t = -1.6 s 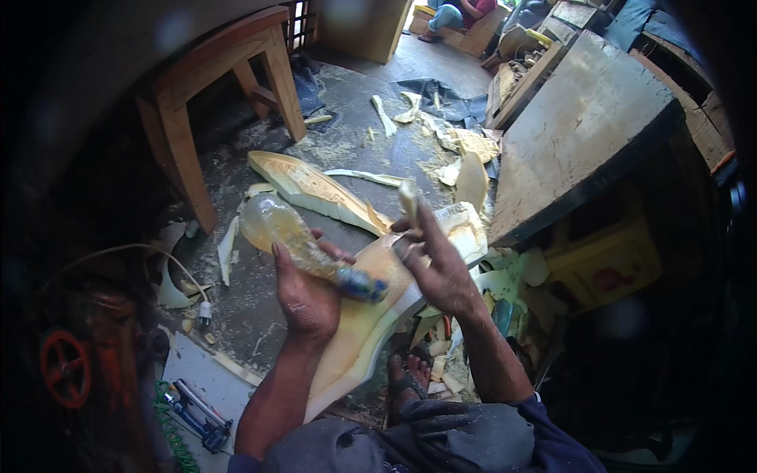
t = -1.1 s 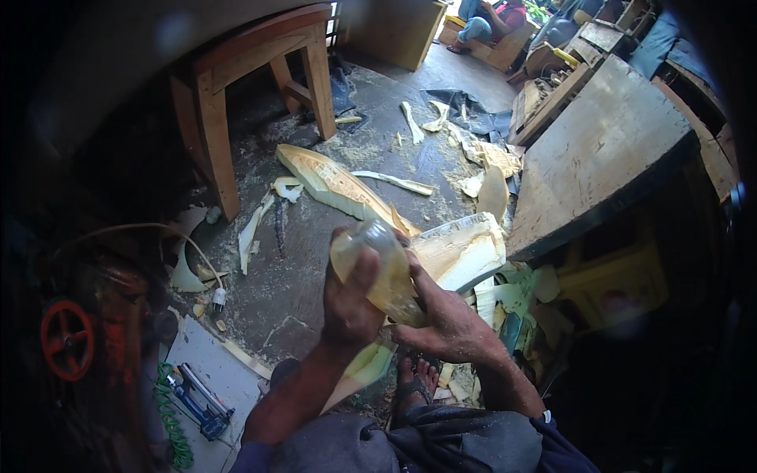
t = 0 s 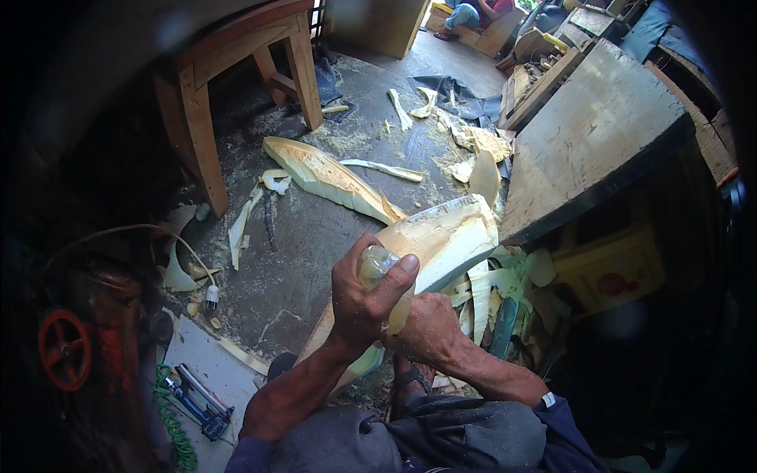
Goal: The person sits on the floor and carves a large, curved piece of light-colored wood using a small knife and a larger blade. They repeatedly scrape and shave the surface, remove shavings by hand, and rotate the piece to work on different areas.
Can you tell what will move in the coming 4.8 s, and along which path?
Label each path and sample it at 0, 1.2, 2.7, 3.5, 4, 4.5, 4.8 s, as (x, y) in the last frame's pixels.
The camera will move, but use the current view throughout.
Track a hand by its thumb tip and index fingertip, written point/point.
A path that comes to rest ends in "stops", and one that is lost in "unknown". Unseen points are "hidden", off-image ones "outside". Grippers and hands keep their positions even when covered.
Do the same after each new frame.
clear plastic glue bottle with blue neck: (388, 287) (302, 233) (322, 261) stops
small pale foam scrap applicator: hidden (412, 213) (537, 195) (483, 205) (472, 209) (456, 215) (429, 222)
left hand: (415, 261)/(396, 267) (257, 215)/(302, 189) (283, 232)/(320, 236) (291, 230)/(325, 231) (294, 230)/(329, 232) stops
right hand: (381, 332)/(392, 319) (389, 280)/(419, 210) (545, 209)/(533, 193) (486, 209)/(484, 203) (473, 214)/(472, 207) (458, 221)/(458, 214) (435, 231)/(434, 223)

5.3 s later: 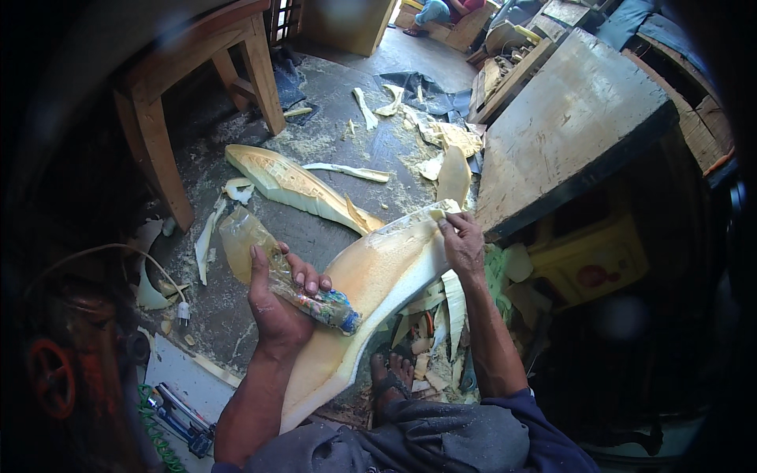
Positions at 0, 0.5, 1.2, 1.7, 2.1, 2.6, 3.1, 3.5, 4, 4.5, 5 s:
clear plastic glue bottle with blue neck: (284, 274) (286, 274) (282, 275) (285, 270) (280, 271) (202, 275) (211, 279) (210, 277) (273, 272) (241, 278) (244, 296)
small pale foam scrap applicator: (439, 216) (375, 247) (460, 210) (424, 232) (402, 242) (314, 290) (298, 306) (313, 306) (392, 247) (300, 238) hidden
left hand: (250, 247)/(284, 247) (251, 246)/(286, 245) (249, 247)/(283, 246) (249, 246)/(284, 244) (244, 244)/(281, 245) (151, 257)/(193, 251) (160, 247)/(196, 262) (162, 255)/(199, 267) (229, 240)/(272, 244) (162, 282)/(219, 222) (185, 337)/(267, 250)
right hand: (436, 220)/(434, 213) (391, 259)/(390, 249) (461, 218)/(460, 212) (425, 239)/(425, 232) (411, 250)/(407, 239) (320, 308)/(313, 289) (306, 322)/(296, 310) (329, 319)/(314, 319) (406, 250)/(401, 239) (296, 312)/(315, 236) (297, 341)/(307, 308)

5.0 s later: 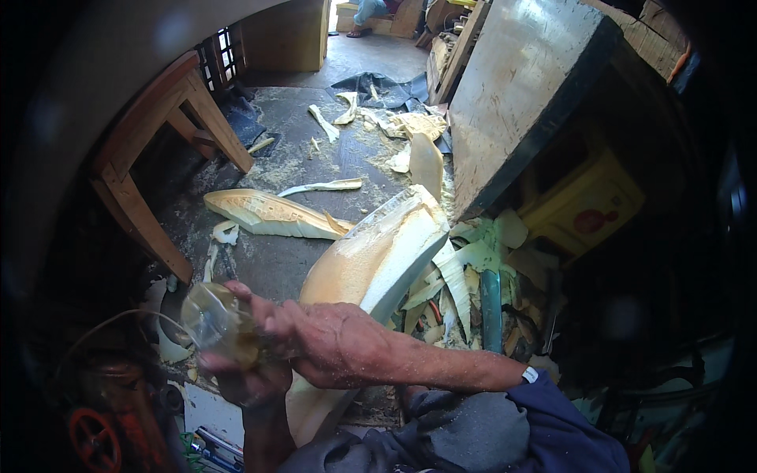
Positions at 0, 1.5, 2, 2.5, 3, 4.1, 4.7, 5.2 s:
clear plastic glue bottle with blue neck: (231, 328) (242, 316) (217, 310) (192, 329) (219, 320) (251, 288) (270, 325) (276, 323)
small pale foam scrap applicator: hidden (272, 239) (290, 267) (272, 346) (334, 296) (314, 250) (309, 272) (295, 283)
left hand: (183, 368)/(238, 284) (191, 315)/(230, 271) (166, 301)/(196, 285) (145, 313)/(172, 312) (175, 305)/(205, 299) (205, 300)/(247, 256) (195, 290)/(232, 283) (224, 289)/(274, 305)
right hand: (293, 357)/(294, 326) (290, 352)/(284, 234) (293, 325)/(295, 255) (279, 355)/(273, 349) (344, 302)/(331, 299) (336, 321)/(331, 236) (335, 354)/(316, 265) (312, 354)/(306, 271)

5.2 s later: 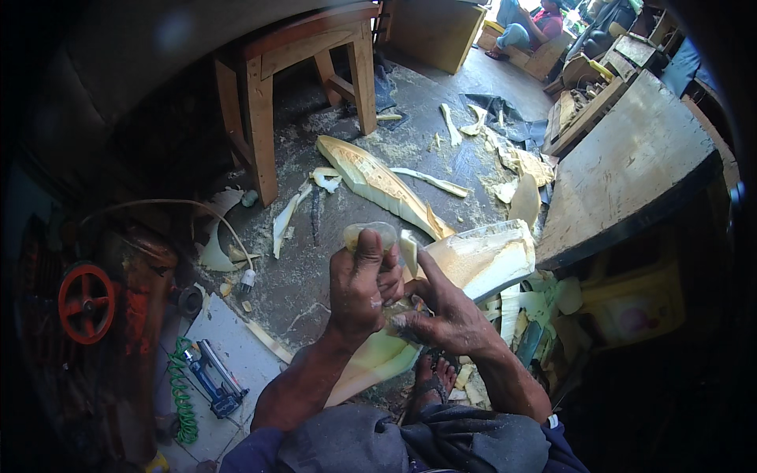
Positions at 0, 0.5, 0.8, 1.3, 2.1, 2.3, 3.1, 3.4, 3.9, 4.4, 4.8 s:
clear plastic glue bottle with blue neck: (381, 278) (384, 288) (385, 283) (387, 246) (282, 257) (290, 261) (436, 251) (447, 252) (433, 251) (409, 227) (324, 268)
small pale foam scrap applicator: (409, 251) (411, 250) (397, 262) (445, 219) (366, 300) (358, 302) (515, 255) (507, 255) (532, 252) (540, 273) (511, 354)
left hand: (360, 224)/(392, 260) (354, 220)/(387, 254) (352, 220)/(387, 249) (323, 214)/(353, 211) (261, 212)/(285, 224) (262, 212)/(287, 226) (359, 234)/(383, 250) (359, 234)/(384, 251) (353, 232)/(379, 248) (279, 224)/(304, 222) (275, 253)/(288, 253)
right hand: (396, 321)/(419, 245) (401, 318)/(411, 246) (397, 316)/(402, 248) (414, 269)/(450, 217) (369, 319)/(364, 300) (363, 320)/(357, 304) (518, 264)/(517, 254) (508, 260)/(508, 253) (525, 254)/(528, 246) (537, 283)/(538, 270) (511, 360)/(516, 352)

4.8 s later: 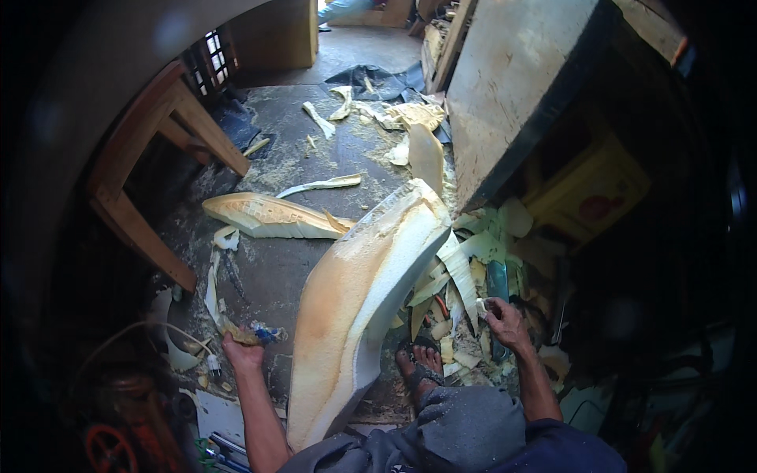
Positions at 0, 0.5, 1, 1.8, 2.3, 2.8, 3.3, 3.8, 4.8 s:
clear plastic glue bottle with blue neck: (245, 336) (237, 346) (229, 341) stops
small pale foam scrap applicator: (481, 307) (456, 253) (474, 314) hidden hidden hidden hidden hidden hidden
large curved carved foam piece: (349, 293) (349, 293) (349, 293) (346, 296) (329, 350) (313, 357) (313, 367) (331, 375) (331, 375)
thin tapered yellow foam slice: (459, 270) (459, 270) (459, 270) (447, 245) (459, 218) (371, 230) (388, 241) (396, 257) (350, 248)
left hand: (223, 328)/(234, 321) (218, 341)/(228, 337) (227, 313)/(226, 309) (308, 320)/(293, 298) (271, 386)/(257, 349) (251, 368)/(238, 336) (291, 340)/(282, 315) (297, 338)/(287, 309) (196, 349)/(208, 308)
right hand: (484, 314)/(486, 302) (464, 265)/(465, 250) (480, 312)/(486, 310) (458, 272)/(469, 246) (505, 231)/(487, 212) (420, 248)/(413, 234) (405, 249)/(395, 242) (443, 250)/(430, 246) (375, 264)/(353, 269)

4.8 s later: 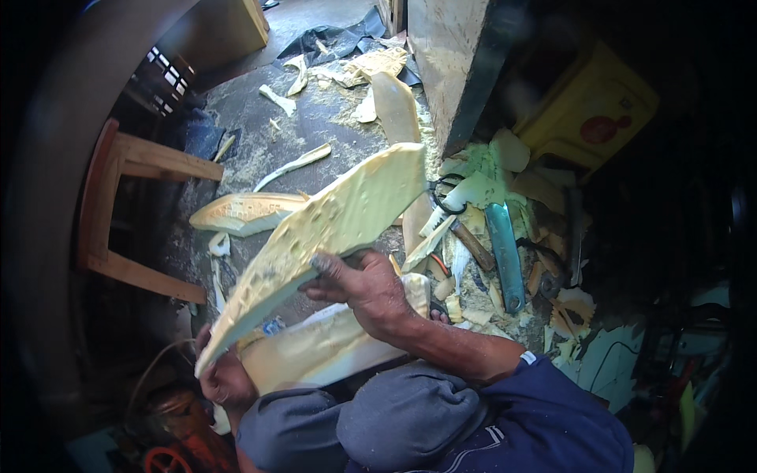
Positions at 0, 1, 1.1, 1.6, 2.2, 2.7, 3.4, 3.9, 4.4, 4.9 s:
thin tapered yellow foam slice: (313, 236) (361, 311) (361, 315) (362, 313) (357, 316) (358, 312) (354, 322) (339, 322) (326, 327) (290, 337)
left hand: (201, 367)/(203, 328) (351, 319)/(350, 286) (351, 323)/(351, 290) (353, 326)/(347, 294) (354, 324)/(351, 294) (353, 321)/(352, 291) (358, 330)/(356, 296) (319, 341)/(307, 304) (313, 340)/(304, 315) (267, 365)/(248, 334)
right hand: (322, 260)/(312, 263) (438, 304)/(434, 288) (425, 314)/(424, 292) (414, 303)/(416, 289) (411, 302)/(416, 287) (411, 297)/(419, 280) (376, 304)/(380, 285) (374, 313)/(374, 272) (360, 324)/(360, 291) (343, 323)/(340, 289)

